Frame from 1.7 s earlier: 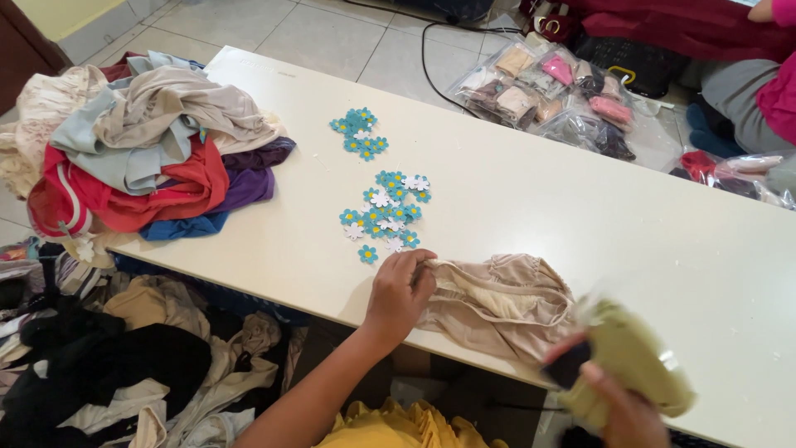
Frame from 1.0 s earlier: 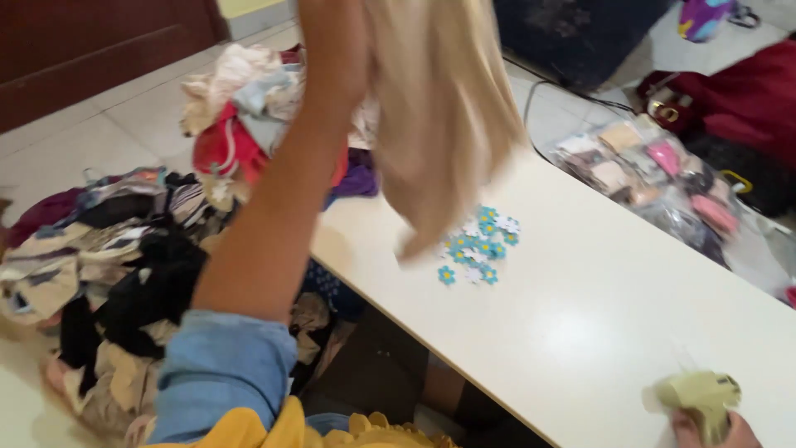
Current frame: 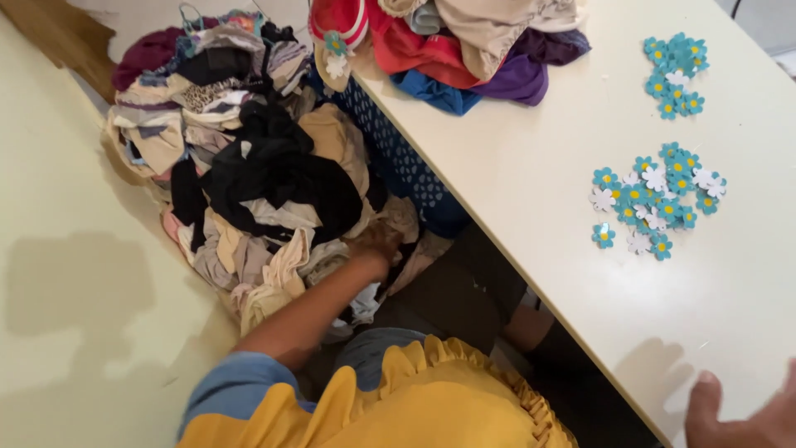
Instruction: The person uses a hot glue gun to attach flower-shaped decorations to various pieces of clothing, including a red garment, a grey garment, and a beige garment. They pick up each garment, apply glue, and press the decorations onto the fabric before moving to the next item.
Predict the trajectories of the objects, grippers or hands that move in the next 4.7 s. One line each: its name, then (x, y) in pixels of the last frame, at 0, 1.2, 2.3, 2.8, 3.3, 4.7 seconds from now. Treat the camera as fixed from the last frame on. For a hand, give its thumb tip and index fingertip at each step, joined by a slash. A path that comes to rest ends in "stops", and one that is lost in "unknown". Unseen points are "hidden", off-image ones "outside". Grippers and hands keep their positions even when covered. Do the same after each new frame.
light pink underwear: hidden hidden (291, 166) (291, 199) (326, 205) (530, 315)
bunch of black and pale lace garments: (305, 230) (283, 157) (283, 156) (275, 159) (322, 189) (322, 189)
left hand: (382, 287)/(402, 236) (265, 132)/(246, 103) (268, 128)/(242, 107) (245, 136)/(235, 106) (291, 189)/(271, 129) (784, 425)/(666, 390)

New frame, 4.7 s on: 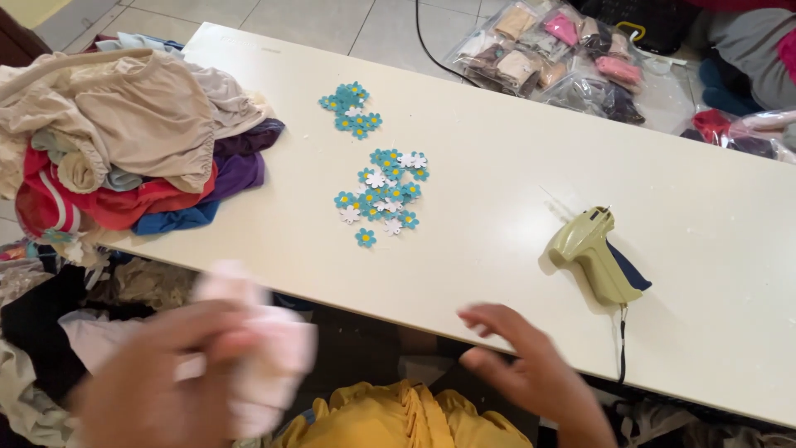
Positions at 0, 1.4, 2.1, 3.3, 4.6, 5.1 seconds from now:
light pink underwear: (255, 348) (449, 300) (438, 294) (517, 226) (531, 296) (530, 310)
left hand: (264, 331)/(216, 356) (427, 237)/(433, 226) (431, 227)/(434, 215) (393, 180)/(388, 173) (471, 228)/(491, 219) (499, 254)/(514, 242)
right hand: (470, 361)/(466, 317) (536, 365)/(541, 350) (567, 393)/(551, 366) (684, 245)/(701, 239) (591, 249)/(580, 240) (592, 295)/(597, 262)

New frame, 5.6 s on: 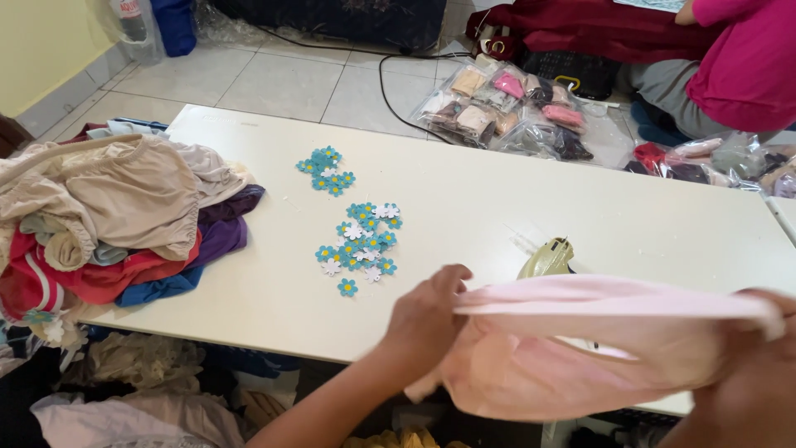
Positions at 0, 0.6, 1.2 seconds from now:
olive green tagging gun: (550, 261) (550, 261) (564, 268)
light pink underwear: (578, 346) (497, 287) (487, 312)
left hand: (462, 311)/(465, 277) (376, 315)/(411, 304) (411, 362)/(407, 337)
right hand: (722, 321)/(725, 298) (628, 343)/(614, 331) (569, 303)/(577, 280)

